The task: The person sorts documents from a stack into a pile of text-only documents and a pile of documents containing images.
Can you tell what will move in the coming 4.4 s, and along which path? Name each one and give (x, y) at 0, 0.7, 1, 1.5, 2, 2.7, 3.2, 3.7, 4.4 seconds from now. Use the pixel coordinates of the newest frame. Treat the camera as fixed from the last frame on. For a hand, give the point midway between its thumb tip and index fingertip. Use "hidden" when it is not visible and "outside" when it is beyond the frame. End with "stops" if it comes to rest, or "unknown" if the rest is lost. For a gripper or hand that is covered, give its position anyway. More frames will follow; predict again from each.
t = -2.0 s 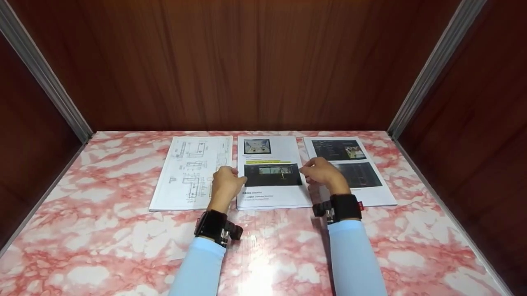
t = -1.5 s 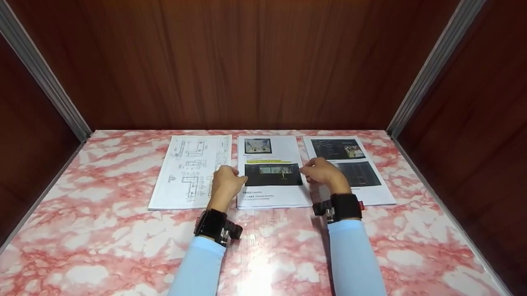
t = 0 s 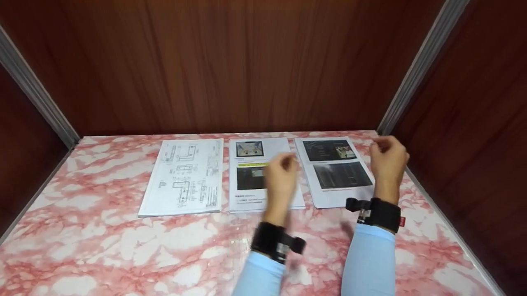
printed page with two large dark screenshots: (338, 169) (338, 168) (339, 169) (340, 169) (338, 173) (337, 177) (330, 167) (314, 155) (276, 146)
left hand: (298, 155) (322, 180) (323, 181) (321, 182) (324, 182) (316, 190) (304, 182) (285, 170) (246, 161)
right hand: (376, 140) (373, 174) (375, 178) (375, 177) (376, 178) (373, 186) (366, 178) (351, 164) (315, 152)

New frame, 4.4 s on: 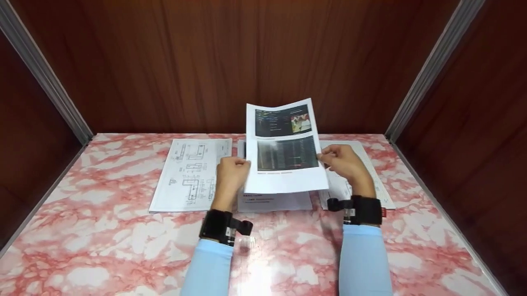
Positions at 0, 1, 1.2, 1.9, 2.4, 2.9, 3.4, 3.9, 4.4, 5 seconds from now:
printed page with two large dark screenshots: (285, 147) (274, 168) (275, 170) stops
left hand: (255, 161) (244, 177) (244, 179) (242, 181) (242, 176) (246, 171) (247, 171) (245, 168) (253, 161) (328, 179)
right hand: (323, 154) (309, 169) (308, 171) (309, 176) (310, 172) (307, 170) (307, 171) (308, 168) (322, 163) (391, 167)

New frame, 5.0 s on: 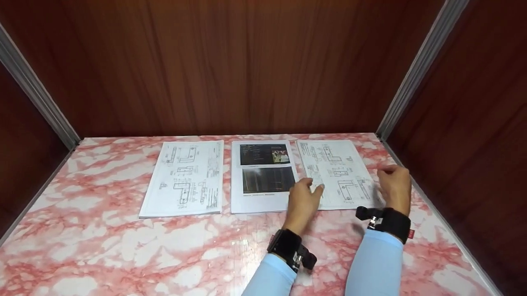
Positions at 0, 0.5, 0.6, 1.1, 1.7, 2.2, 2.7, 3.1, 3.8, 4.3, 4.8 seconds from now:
technical drawing sheet: (339, 172) (338, 172) (338, 172) (338, 172) (337, 171) (340, 169) (342, 169) (337, 160) (329, 154) (316, 153) (290, 148)
left hand: (320, 179) (325, 186) (324, 186) (325, 186) (325, 188) (325, 187) (322, 183) (314, 173) (300, 165) (286, 163) (260, 158)
right hand: (382, 166) (380, 192) (379, 193) (379, 186) (375, 176) (383, 171) (379, 174) (375, 170) (360, 170) (344, 168) (320, 159)

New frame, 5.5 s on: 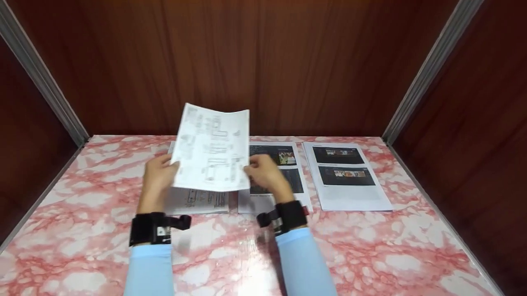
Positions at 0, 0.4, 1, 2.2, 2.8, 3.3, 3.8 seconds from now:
technical drawing sheet: (212, 148) (192, 165) (195, 174) stops
left hand: (183, 156) (163, 171) (166, 180) (160, 182) (162, 183) (161, 181) (159, 162)
right hand: (248, 163) (229, 176) (229, 186) (232, 187) (233, 191) (234, 186) (240, 177)

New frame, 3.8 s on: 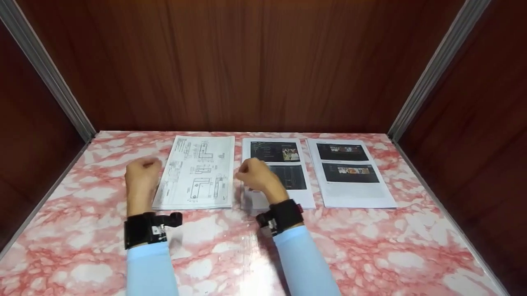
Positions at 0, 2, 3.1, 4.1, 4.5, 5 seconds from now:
printed page with two narrow dark screenshots: (349, 171) (349, 174) (338, 165) (282, 150) (277, 159) (276, 169)
left hand: (163, 158) (329, 184) (313, 180) (251, 169) (247, 176) (248, 184)
right hand: (243, 173) (388, 186) (373, 179) (320, 162) (315, 170) (313, 180)

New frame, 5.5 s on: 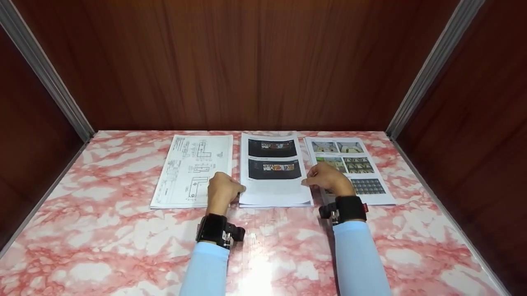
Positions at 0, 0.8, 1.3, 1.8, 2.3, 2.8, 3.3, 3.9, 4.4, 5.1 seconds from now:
left hand: (246, 187) (242, 185) (246, 179) (297, 168) (333, 187) (334, 188) (337, 186) (332, 190) (326, 186) (315, 182)
right hand: (310, 180) (313, 181) (322, 177) (374, 156) (383, 187) (386, 183) (386, 184) (385, 188) (380, 190) (376, 181)

